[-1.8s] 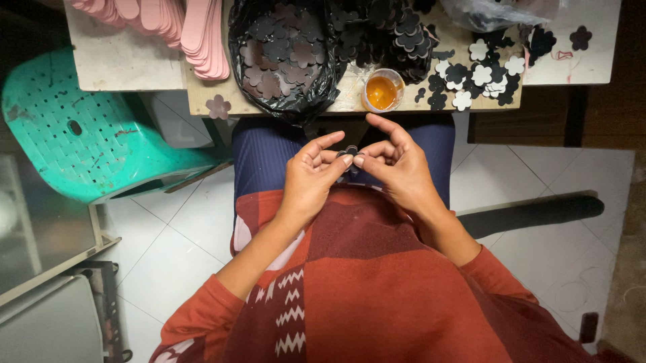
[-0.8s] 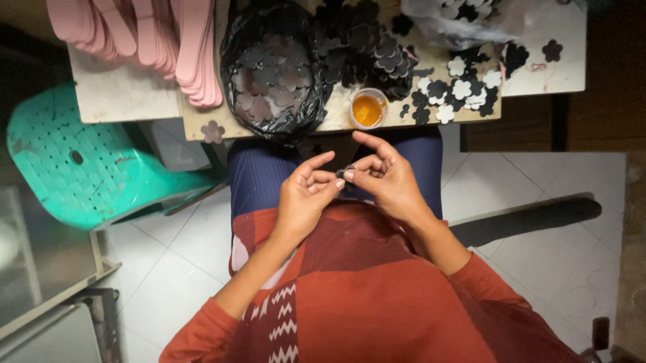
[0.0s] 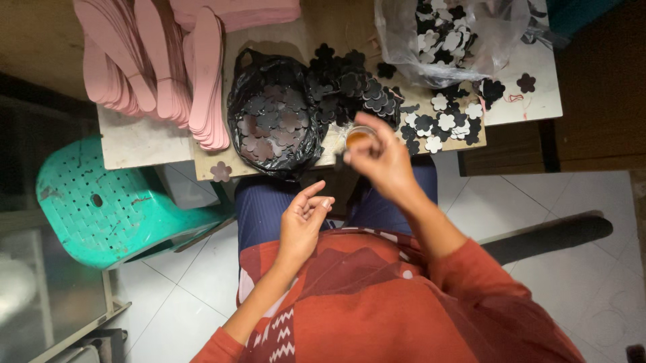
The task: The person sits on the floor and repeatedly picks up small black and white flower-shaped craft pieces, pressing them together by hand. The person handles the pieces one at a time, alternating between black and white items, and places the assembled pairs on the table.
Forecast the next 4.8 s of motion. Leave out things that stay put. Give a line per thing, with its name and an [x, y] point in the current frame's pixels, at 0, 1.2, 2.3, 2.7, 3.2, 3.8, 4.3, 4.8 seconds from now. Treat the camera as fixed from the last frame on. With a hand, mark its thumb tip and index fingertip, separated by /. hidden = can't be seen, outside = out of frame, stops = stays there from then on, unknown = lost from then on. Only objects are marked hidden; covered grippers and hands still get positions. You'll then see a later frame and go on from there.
small black-and-white flower cutout: [424, 123] hidden [342, 199] [342, 201] [341, 201] [340, 203] stops
left hand: [327, 203]/[323, 184] [341, 202]/[339, 186] [334, 198]/[333, 176] [333, 200]/[333, 178] [331, 202]/[330, 179] [327, 202]/[326, 179] [324, 205]/[322, 181] [305, 188]/[313, 177]
right hand: [348, 155]/[359, 117] [435, 124]/[452, 85] [363, 206]/[351, 199] [355, 210]/[345, 200] [352, 213]/[340, 200] [371, 200]/[360, 189] [348, 212]/[350, 200] [340, 212]/[342, 192]

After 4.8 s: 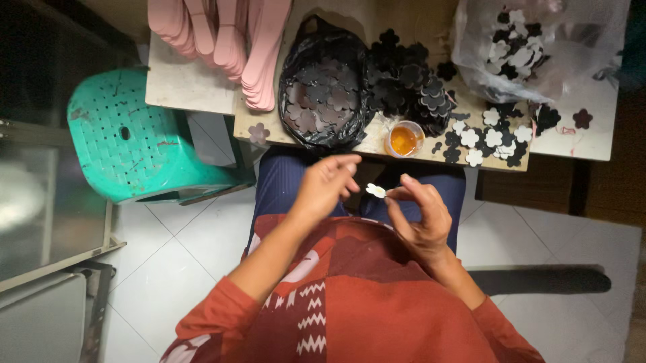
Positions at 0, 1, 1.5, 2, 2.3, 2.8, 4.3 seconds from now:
small black-and-white flower cutout: [376, 190] [370, 188] [388, 153] [416, 134] [389, 182] [376, 195] [370, 196]
brown flower cutout: hidden [296, 95] [351, 159] [369, 180] [365, 184] [369, 189] [369, 194]
left hand: [353, 166]/[361, 157] [302, 95]/[306, 97] [339, 153]/[354, 140] [357, 174]/[374, 166] [358, 177]/[369, 167] [355, 172]/[373, 170] [369, 194]/[366, 167]
right hand: [391, 196]/[406, 175] [383, 195]/[401, 164] [396, 162]/[428, 134] [424, 142]/[467, 106] [405, 183]/[419, 143] [395, 191]/[405, 147] [390, 189]/[403, 148]

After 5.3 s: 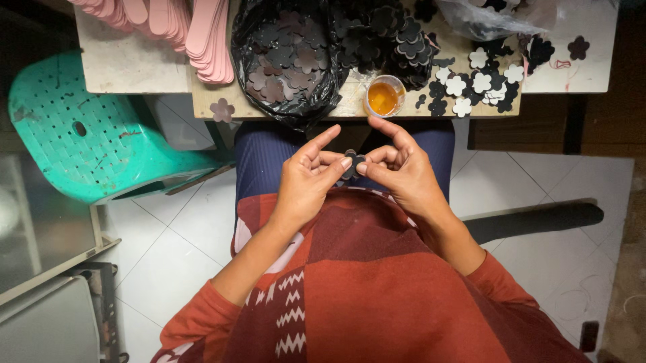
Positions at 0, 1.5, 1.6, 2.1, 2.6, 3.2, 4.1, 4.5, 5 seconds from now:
small black-and-white flower cutout: [352, 165] [361, 164] [361, 163] [377, 91] hidden hidden hidden hidden hidden
brown flower cutout: [351, 162] [361, 163] [361, 162] [377, 91] hidden hidden hidden hidden hidden
small black-and-white flower cutout: [455, 86] [455, 86] [455, 86] [455, 86] [455, 86] [455, 86] [342, 145] [338, 155] [343, 149]
left hand: [346, 162]/[337, 129] [357, 168]/[350, 135] [358, 166]/[352, 134] [341, 152]/[333, 124] [341, 152]/[339, 130] [355, 152]/[352, 131] [361, 133]/[360, 121] [351, 142]/[353, 131] [349, 138]/[351, 118]
right hand: [363, 167]/[372, 122] [370, 161]/[380, 118] [372, 159]/[381, 116] [389, 88]/[412, 40] [494, 69]/[528, 39] [478, 85]/[518, 38] [401, 125]/[420, 91] [374, 115]/[392, 91] [381, 117]/[405, 102]

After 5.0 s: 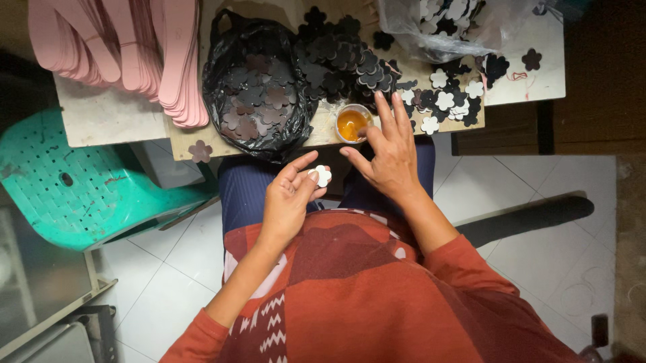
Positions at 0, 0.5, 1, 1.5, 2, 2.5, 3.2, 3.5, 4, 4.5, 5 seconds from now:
small black-and-white flower cutout: [321, 175] [323, 170] [331, 176] [331, 178] [335, 181] [337, 174] [335, 170] [336, 171] [329, 171] [330, 175] [334, 175]
left hand: [315, 174]/[316, 154] [310, 175]/[306, 146] [314, 183]/[310, 151] [312, 184]/[309, 153] [312, 187]/[310, 156] [309, 183]/[312, 157] [241, 135]/[207, 104] [267, 110]/[253, 87] [234, 97]/[236, 92] [225, 98]/[239, 99] [245, 110]/[248, 102]
right hand: [343, 151]/[364, 135] [357, 186]/[358, 174] [341, 195]/[327, 185] [343, 199]/[326, 189] [339, 201]/[340, 178] [330, 196]/[329, 170] [327, 189]/[329, 159] [330, 191]/[333, 161] [322, 195]/[324, 166] [324, 197]/[325, 170] [331, 200]/[332, 172]

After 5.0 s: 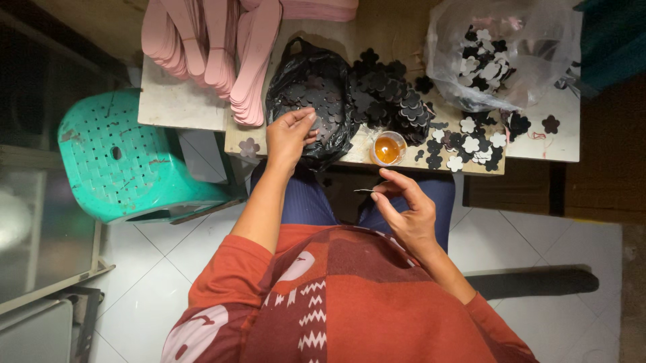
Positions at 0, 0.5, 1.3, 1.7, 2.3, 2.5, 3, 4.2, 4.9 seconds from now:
small black-and-white flower cutout: [364, 190] [355, 130] [386, 121] [376, 163] [381, 175] [384, 175] [374, 187] [363, 205] [364, 208]
gray-brown flower cutout: hidden [340, 149] [359, 168] [360, 170] [354, 170] [346, 168] [360, 179] [361, 205] [363, 207]
left hand: [314, 111]/[315, 107] [334, 147]/[326, 123] [354, 172]/[357, 148] [359, 173]/[356, 143] [355, 163]/[361, 147] [343, 166]/[348, 149] [361, 183]/[336, 135] [350, 181]/[353, 165] [360, 194]/[349, 166]
right hand: [377, 197]/[384, 171] [362, 139]/[383, 108] [395, 125]/[430, 89] [388, 165]/[413, 124] [397, 176]/[411, 140] [400, 174]/[412, 142] [390, 187]/[405, 146] [376, 200]/[385, 153] [375, 199]/[386, 151]

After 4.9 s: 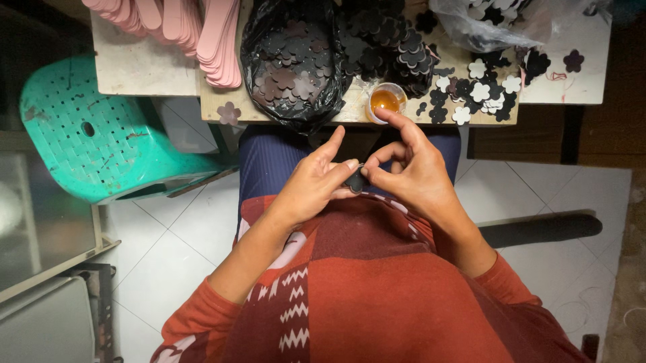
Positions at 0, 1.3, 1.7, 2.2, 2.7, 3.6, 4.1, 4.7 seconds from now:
small black-and-white flower cutout: [356, 179] [362, 157] [365, 158] [362, 157] [372, 152] [385, 153] [372, 49] hidden
gray-brown flower cutout: [355, 178] [362, 155] [365, 156] [362, 155] [372, 150] [386, 151] [372, 49] hidden
left hand: [352, 163]/[339, 130] [356, 163]/[321, 111] [361, 163]/[329, 111] [357, 158]/[328, 110] [368, 167]/[336, 113] [381, 160]/[360, 114] [368, 58]/[339, 30] [341, 105]/[335, 87]
right hand: [369, 170]/[380, 110] [373, 163]/[394, 108] [376, 155]/[396, 109] [381, 154]/[394, 111] [387, 152]/[402, 112] [399, 157]/[411, 118] [440, 139]/[451, 111] [515, 78]/[555, 44]

